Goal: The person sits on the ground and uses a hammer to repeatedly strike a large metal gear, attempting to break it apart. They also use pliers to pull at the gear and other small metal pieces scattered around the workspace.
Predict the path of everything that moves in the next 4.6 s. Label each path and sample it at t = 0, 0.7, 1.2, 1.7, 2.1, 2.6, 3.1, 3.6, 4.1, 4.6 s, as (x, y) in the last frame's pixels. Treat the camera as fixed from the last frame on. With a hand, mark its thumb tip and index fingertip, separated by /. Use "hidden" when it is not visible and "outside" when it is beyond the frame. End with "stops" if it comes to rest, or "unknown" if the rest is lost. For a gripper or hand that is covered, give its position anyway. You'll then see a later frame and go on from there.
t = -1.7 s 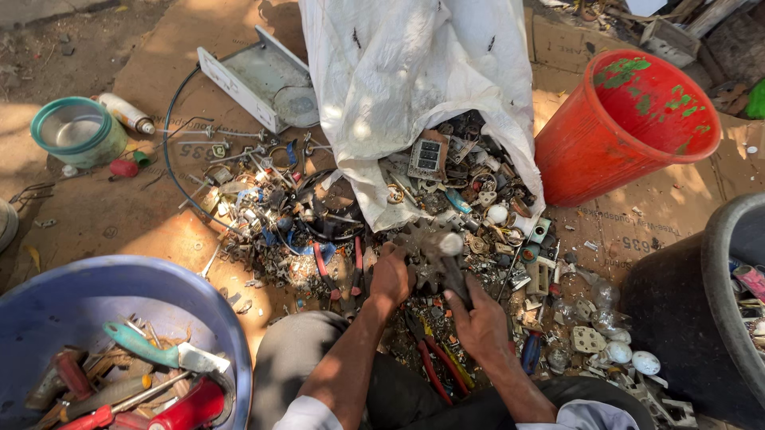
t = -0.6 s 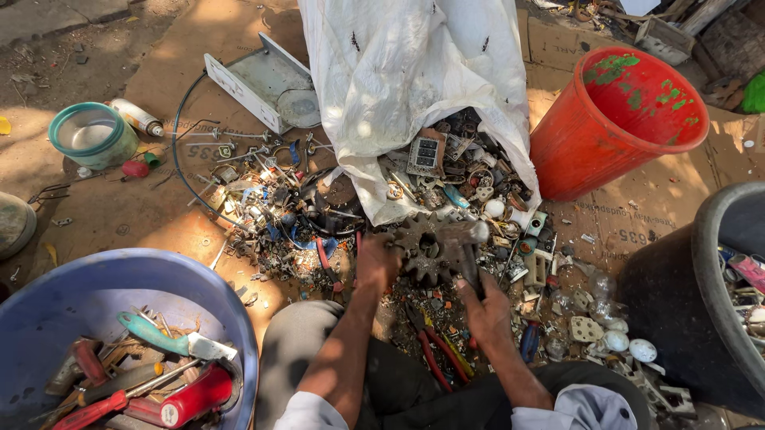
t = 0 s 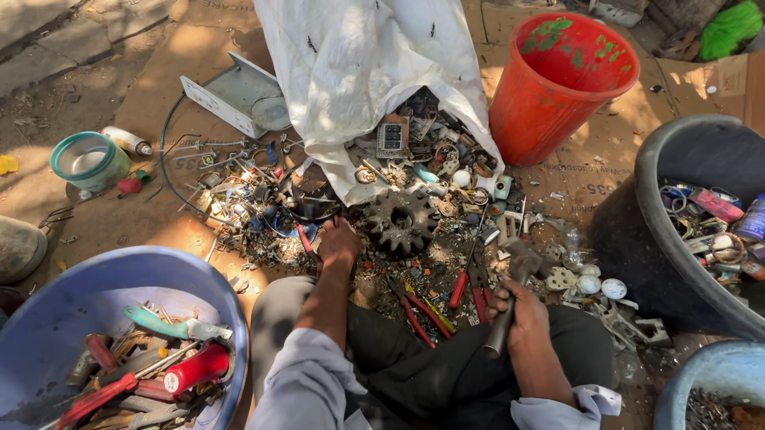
metal-handled hammer: (512, 293) (475, 291) (471, 291) (471, 290) (466, 295) (456, 286) (453, 289) (450, 285) (435, 207) (414, 194)
flat metal chisel bar: hidden hidden hidden (351, 241) (350, 209) (375, 208) (375, 209) (377, 215) stops
left hand: (349, 234)/(341, 229) (356, 256)/(351, 254) (357, 253)/(345, 248) (362, 245)/(362, 241) (363, 211)/(358, 208) (382, 213)/(376, 208) (382, 213)/(376, 209) (376, 226)/(383, 214) (375, 239)/(380, 222) (373, 240)/(384, 223)
right hand: (507, 280)/(504, 277) (468, 282)/(468, 286) (465, 281)/(463, 283) (464, 281)/(463, 283) (457, 286)/(454, 287) (448, 284)/(446, 286) (446, 286)/(441, 287) (442, 283)/(439, 286) (434, 243)/(446, 223) (419, 225)/(431, 195)

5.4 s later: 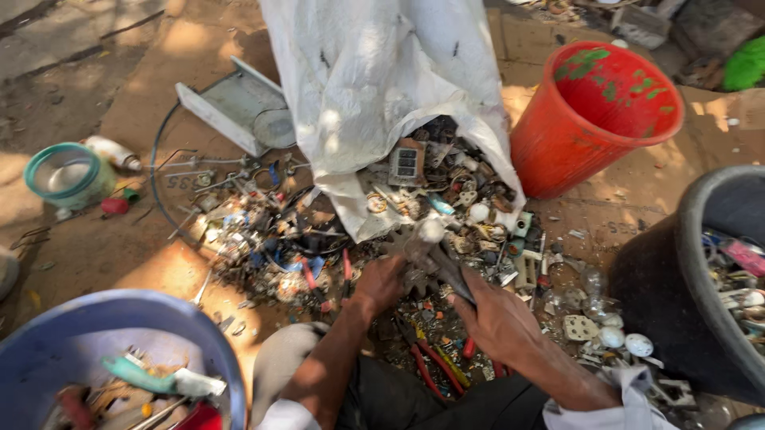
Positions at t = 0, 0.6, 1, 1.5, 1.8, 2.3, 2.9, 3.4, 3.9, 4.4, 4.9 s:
metal-handled hammer: (442, 265) (446, 277) (481, 298) (477, 326) (482, 328) (480, 328) (456, 346) (438, 349) stops
flat metal chisel bar: hidden hidden (387, 253) (371, 256) (385, 262) (387, 257) (386, 251) (377, 238) (374, 238) (398, 261) (403, 261)
left hand: (394, 275)/(406, 263) (398, 271)/(399, 251) (394, 251)/(391, 247) (384, 264)/(382, 255) (386, 281)/(398, 263) (394, 262)/(393, 258) (395, 250)/(392, 252) (385, 236)/(382, 234) (386, 233)/(381, 232) (402, 269)/(403, 257) (405, 276)/(398, 270)
right hand: (453, 301)/(458, 280) (458, 314)/(464, 279) (474, 318)/(471, 309) (473, 323)/(471, 326) (477, 324)/(476, 327) (475, 322)/(475, 328) (449, 347)/(449, 351) (434, 278)/(433, 271) (424, 254)/(433, 256) (414, 281)/(416, 266) (452, 333)/(451, 325)

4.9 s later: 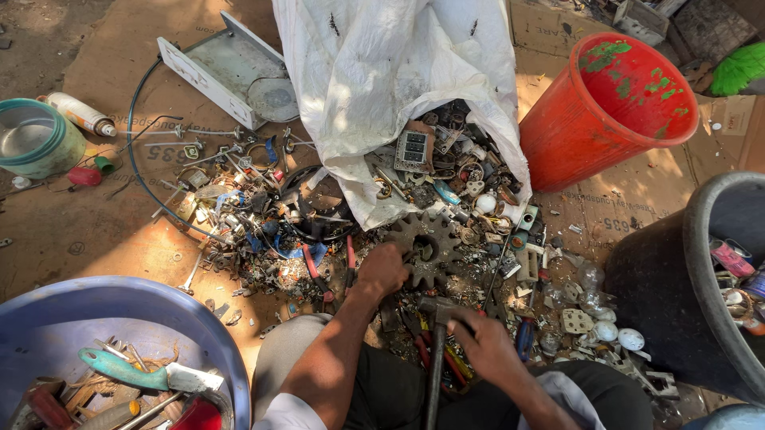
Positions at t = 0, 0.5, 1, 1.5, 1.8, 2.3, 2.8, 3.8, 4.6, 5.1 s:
metal-handled hammer: (439, 343) (435, 343) (440, 341) (440, 342) (439, 342) (440, 343) (440, 342) (437, 342) (466, 328) (463, 264)
flat metal chisel bar: (404, 253) (391, 238) (420, 242) (422, 243) (420, 244) (420, 245) (418, 245) (416, 249) (410, 248) hidden
left hand: (406, 269)/(398, 262) (399, 240)/(402, 233) (436, 248)/(441, 244) (434, 251)/(439, 244) (424, 252)/(427, 248) (421, 253)/(424, 250) (417, 257)/(420, 251) (405, 260)/(417, 247) (396, 269)/(411, 243) (395, 263)/(412, 252)
right hand: (457, 329)/(454, 321) (435, 337)/(437, 330) (432, 340)/(429, 330) (431, 342)/(428, 329) (431, 343)/(430, 332) (431, 343)/(428, 329) (431, 345)/(428, 330) (435, 341)/(441, 333) (464, 364)/(464, 349) (473, 301)/(486, 259)

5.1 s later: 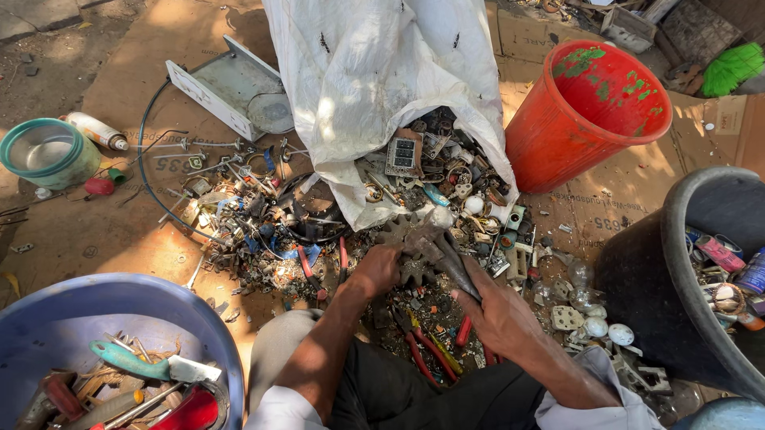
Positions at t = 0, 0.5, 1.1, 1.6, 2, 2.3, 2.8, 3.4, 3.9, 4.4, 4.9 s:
metal-handled hammer: (448, 260) (443, 257) (460, 247) (472, 246) (452, 266) (471, 256) (471, 261) (446, 256) (472, 294) (425, 343) (422, 352)
flat metal chisel bar: hidden hidden (402, 249) (403, 252) (403, 251) (402, 251) (404, 251) (394, 245) (385, 240) (388, 254) (426, 313)
left hand: (387, 263)/(403, 252) (391, 266)/(398, 255) (389, 266)/(403, 248) (392, 272)/(399, 262) (390, 271)/(402, 254) (388, 272)/(397, 253) (388, 271)/(397, 253) (392, 265)/(401, 254) (393, 245)/(393, 243) (390, 257)/(399, 254) (424, 314)/(429, 313)
right hand: (453, 292)/(468, 254) (454, 294)/(465, 250) (468, 289)/(478, 237) (480, 289)/(488, 242) (463, 297)/(475, 256) (470, 287)/(487, 254) (472, 285)/(489, 257) (455, 293)/(462, 250) (464, 320)/(474, 294) (419, 355)/(424, 345) (451, 341)/(449, 323)

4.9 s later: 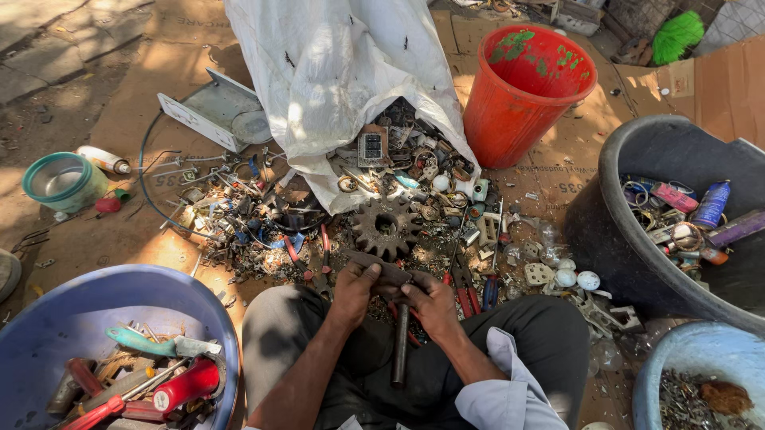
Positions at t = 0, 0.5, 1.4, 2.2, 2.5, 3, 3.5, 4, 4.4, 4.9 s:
flat metal chisel bar: (380, 268) (380, 272) (381, 264) (331, 249) (325, 239) (355, 213) (361, 214) (364, 214) (363, 220) (367, 221)
left hand: (377, 267)/(383, 267) (373, 268)/(381, 270) (381, 270)/(384, 266) (344, 246)/(341, 244) (335, 239)/(335, 232) (361, 214)/(356, 203) (365, 218)/(364, 210) (365, 219)/(371, 210) (364, 227)/(364, 221) (358, 239)/(362, 226)
right hand: (403, 288)/(403, 274) (403, 295)/(396, 282) (397, 280)/(400, 251) (361, 240)/(361, 221) (361, 233)/(359, 213) (405, 280)/(409, 259) (383, 275)/(384, 255) (382, 276)/(385, 255) (380, 322)/(395, 303) (396, 294)/(390, 300)

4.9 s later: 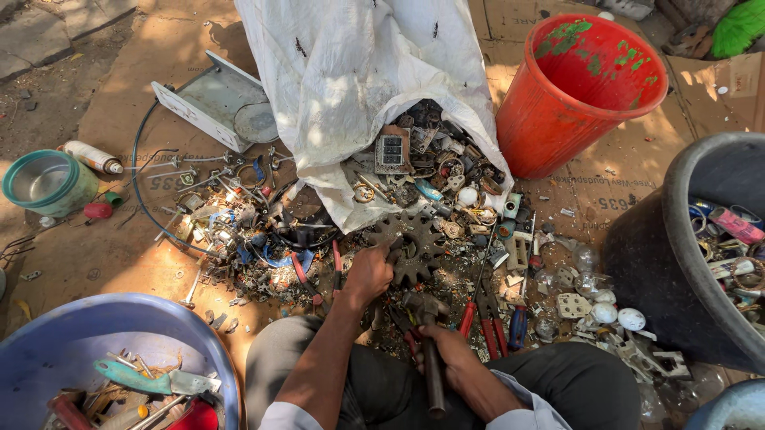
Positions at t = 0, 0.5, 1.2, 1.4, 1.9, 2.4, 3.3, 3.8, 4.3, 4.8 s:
metal-handled hammer: (429, 340) (447, 254) (421, 247) (436, 246) (452, 248) (442, 253) (421, 355) (411, 366) stops
flat metal chisel bar: (394, 245) (386, 247) (387, 249) (388, 250) (391, 252) (389, 251) (343, 233) (341, 236) (325, 227) (338, 229)
left hand: (384, 266)/(389, 250) (381, 269)/(384, 251) (381, 267)/(384, 253) (381, 274)/(382, 260) (384, 277)/(385, 259) (385, 278)/(385, 260) (346, 233)/(355, 239) (337, 231)/(339, 228) (330, 228)/(335, 229) (345, 225)/(344, 231)
right hand: (424, 329)/(416, 333) (438, 298)/(462, 244) (429, 287)/(428, 238) (437, 291)/(446, 235) (442, 296)/(462, 242) (435, 302)/(450, 256) (416, 374)/(422, 341) (404, 267)/(408, 259) (402, 245)/(396, 233) (559, 324)/(560, 312)

